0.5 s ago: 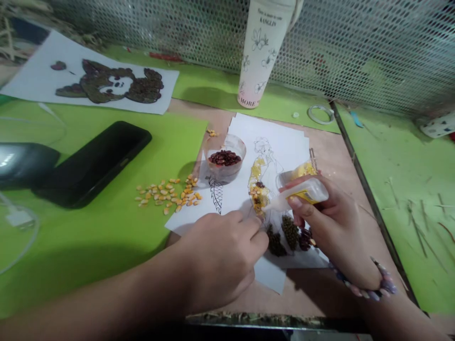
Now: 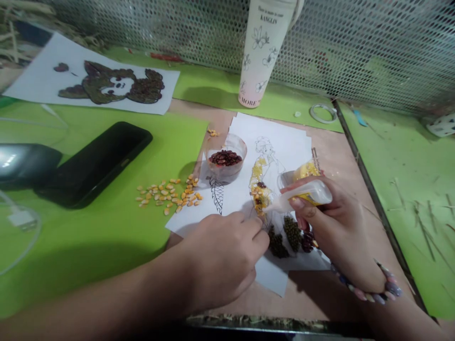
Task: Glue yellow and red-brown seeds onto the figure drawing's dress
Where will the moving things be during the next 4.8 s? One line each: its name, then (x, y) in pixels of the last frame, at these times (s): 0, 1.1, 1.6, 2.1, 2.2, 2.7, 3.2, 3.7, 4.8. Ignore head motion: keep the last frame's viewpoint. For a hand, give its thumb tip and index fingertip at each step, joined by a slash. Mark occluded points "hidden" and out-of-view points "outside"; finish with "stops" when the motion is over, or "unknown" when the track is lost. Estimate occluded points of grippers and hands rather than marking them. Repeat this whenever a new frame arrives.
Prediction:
white glue bottle with yellow label: (304, 194) (304, 196) (306, 198) (315, 197) (311, 194) (308, 199) (307, 204) (305, 203) (309, 211)
left hand: (247, 252)/(254, 252) (247, 251)/(251, 251) (249, 260)/(250, 263) (255, 271)/(251, 267) (255, 271)/(252, 266) (254, 270)/(251, 267) (254, 270)/(251, 270) stops
right hand: (286, 196)/(289, 194) (284, 195)/(288, 198) (286, 195)/(295, 203) (294, 194)/(300, 188) (294, 193)/(296, 183) (282, 210)/(285, 191) (284, 206)/(285, 203) (283, 202)/(285, 205) (286, 206)/(292, 200)

